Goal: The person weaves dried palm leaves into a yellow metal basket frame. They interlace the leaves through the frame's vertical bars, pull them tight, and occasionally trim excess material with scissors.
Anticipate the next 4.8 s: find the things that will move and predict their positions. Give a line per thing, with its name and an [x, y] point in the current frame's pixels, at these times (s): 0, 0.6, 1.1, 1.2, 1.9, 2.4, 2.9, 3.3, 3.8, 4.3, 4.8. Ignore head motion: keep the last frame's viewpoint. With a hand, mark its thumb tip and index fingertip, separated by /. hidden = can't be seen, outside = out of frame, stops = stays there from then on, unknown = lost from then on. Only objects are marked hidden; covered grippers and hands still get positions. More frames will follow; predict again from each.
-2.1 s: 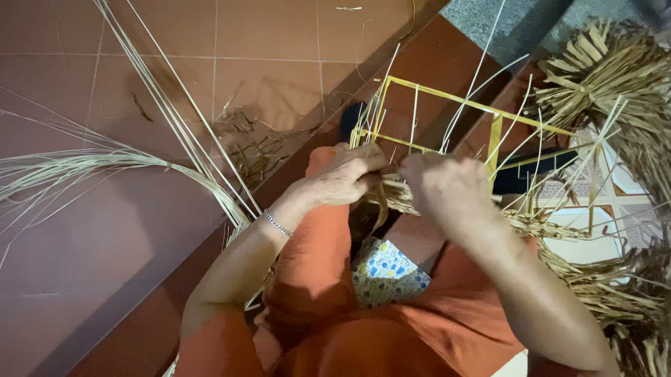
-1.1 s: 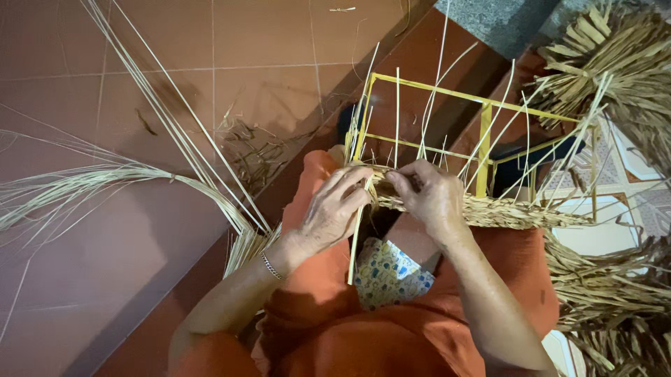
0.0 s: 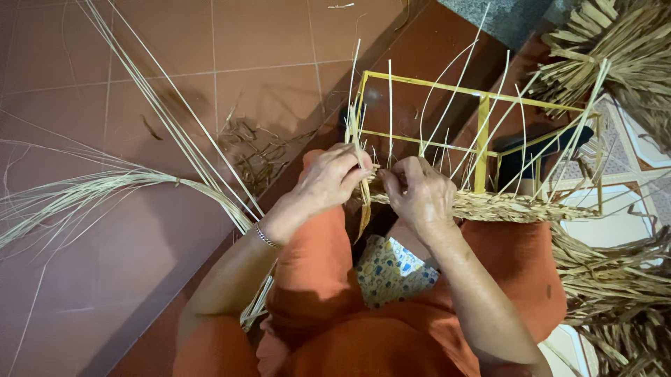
left hand: [367, 169]/[365, 166] [367, 168]/[367, 159] [372, 163]/[371, 121] [370, 166]/[374, 153] [385, 196]/[389, 179] [386, 178]/[387, 165] [393, 162]/[388, 150] [389, 163]/[400, 151] [389, 185]/[410, 162] [399, 183]/[405, 169] [408, 201]/[408, 183]
right hand: [385, 169]/[401, 171] [377, 173]/[397, 177] [387, 194]/[399, 199] [367, 204]/[391, 206] [408, 176]/[418, 177] [431, 178]/[435, 174] [409, 189]/[422, 198] [398, 203]/[411, 197] [435, 186]/[436, 176] [439, 179]/[438, 172] [456, 173]/[457, 175]

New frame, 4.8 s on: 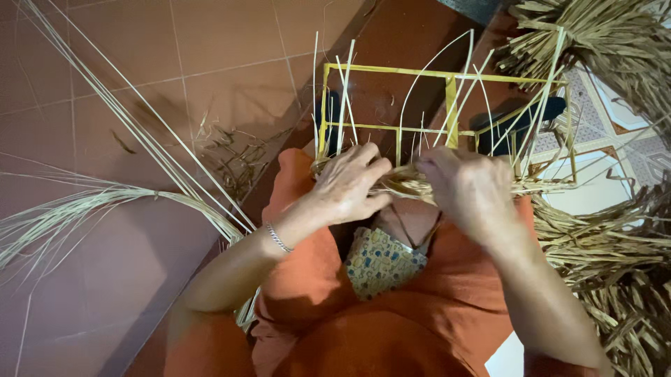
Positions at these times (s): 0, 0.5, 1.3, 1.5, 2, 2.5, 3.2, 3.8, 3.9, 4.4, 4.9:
yellow metal basket frame with woven leaves: [445, 130] [450, 129] [446, 132] [443, 131] [425, 132] [426, 133] [455, 134] stops
dried palm leaf strip: hidden hidden hidden hidden hidden [576, 244] [497, 206] [482, 189] [483, 189] [476, 189] [462, 180]
left hand: [383, 195]/[381, 175] [379, 178]/[374, 172] [386, 165]/[386, 161] [381, 166]/[379, 146] [365, 169]/[368, 151] [357, 176]/[359, 157] [381, 181]/[377, 178] [383, 177]/[380, 178] [384, 169]/[383, 166] [385, 156]/[381, 134] [387, 178]/[400, 169]
right hand: [428, 160]/[429, 162] [399, 172]/[404, 157] [391, 177]/[401, 175] [415, 205]/[424, 197] [551, 247]/[548, 240] [570, 238]/[575, 237] [429, 190]/[437, 187] [393, 173]/[405, 173] [395, 176]/[407, 173] [408, 200]/[416, 191] [452, 173]/[453, 168]

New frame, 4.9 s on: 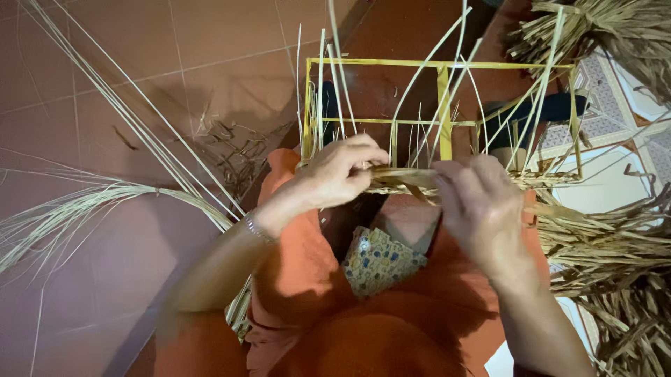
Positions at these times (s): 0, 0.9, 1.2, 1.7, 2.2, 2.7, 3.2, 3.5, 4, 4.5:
yellow metal basket frame with woven leaves: [438, 124] [438, 123] [439, 123] [429, 130] [412, 131] [408, 130] [405, 133] [411, 132] [431, 135] [429, 127]
dried palm leaf strip: [451, 180] [477, 212] [486, 222] [433, 217] [435, 221] [439, 221] [432, 221] [437, 219] [437, 217] [442, 210]
dried palm leaf strip: hidden hidden hidden hidden hidden hidden [567, 216] [570, 212] [569, 214] [535, 220]
left hand: [368, 177]/[383, 168] [380, 178]/[380, 171] [376, 178]/[376, 171] [377, 173]/[382, 154] [353, 177]/[353, 160] [349, 179]/[349, 168] [347, 182]/[347, 166] [356, 184]/[356, 170] [369, 189]/[369, 179] [371, 184]/[369, 182]
right hand: [437, 173]/[438, 167] [428, 189]/[438, 178] [398, 168]/[425, 178] [517, 218]/[521, 221] [509, 235]/[535, 198] [540, 284]/[545, 253] [542, 216]/[541, 212] [534, 207]/[534, 200] [559, 226]/[562, 220] [526, 216]/[525, 216]

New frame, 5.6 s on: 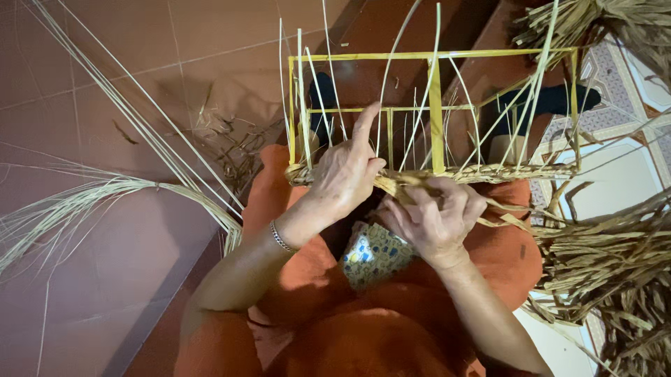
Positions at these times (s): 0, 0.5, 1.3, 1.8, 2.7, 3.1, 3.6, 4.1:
dried palm leaf strip: [477, 218] [470, 193] hidden hidden hidden hidden hidden hidden
dried palm leaf strip: [488, 201] [508, 208] [535, 198] [515, 207] [515, 214] [543, 214] [554, 210] [556, 214]
left hand: [374, 163]/[366, 109] [389, 173]/[402, 159] [401, 186]/[404, 170] [385, 189]/[389, 182] [399, 169]/[412, 161] [397, 193]/[420, 173] [424, 191]/[417, 183] [419, 154]/[414, 146]
right hand: [388, 195]/[413, 186] [423, 201]/[421, 189] [446, 192]/[446, 184] [412, 169]/[432, 170] [441, 210]/[445, 190] [463, 203]/[458, 191] [446, 178]/[453, 168] [449, 186]/[455, 183]

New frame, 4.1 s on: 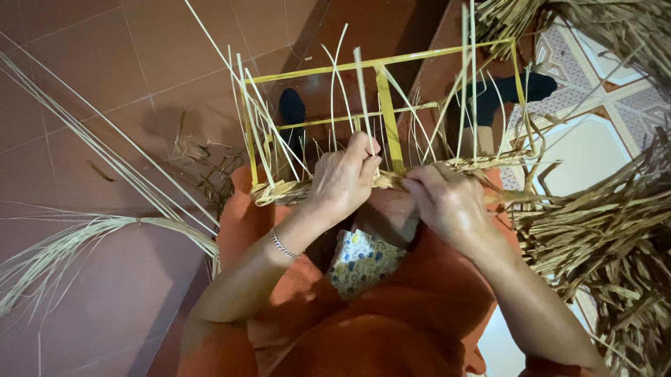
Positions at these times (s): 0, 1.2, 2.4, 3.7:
dried palm leaf strip: [508, 196] [581, 174] hidden hidden
left hand: [376, 155]/[370, 148] [376, 186]/[394, 166] [409, 171]/[388, 181] [398, 208]/[413, 188]
right hand: [409, 182]/[414, 179] [476, 163]/[471, 154] [396, 145]/[380, 120] [426, 190]/[424, 186]

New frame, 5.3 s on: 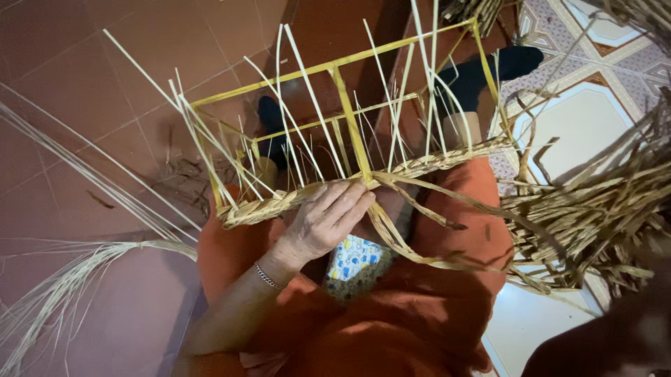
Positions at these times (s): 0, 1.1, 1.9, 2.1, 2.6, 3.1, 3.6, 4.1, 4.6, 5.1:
dried palm leaf strip: [472, 201] [476, 199] [469, 200] [467, 201] [484, 183] [453, 204] [456, 228] [459, 225] [479, 196] [486, 191]
dried palm leaf strip: hidden hidden hidden hidden hidden hidden [547, 199] [562, 178] [535, 194] [511, 167]
left hand: [360, 205]/[369, 193] [368, 172]/[384, 159] [401, 190]/[393, 173] [413, 175]/[400, 173] [394, 174]/[385, 176] [388, 157]/[381, 120] [380, 166]/[372, 141] [383, 178]/[379, 165] [387, 194]/[383, 192] [390, 190]/[384, 190]

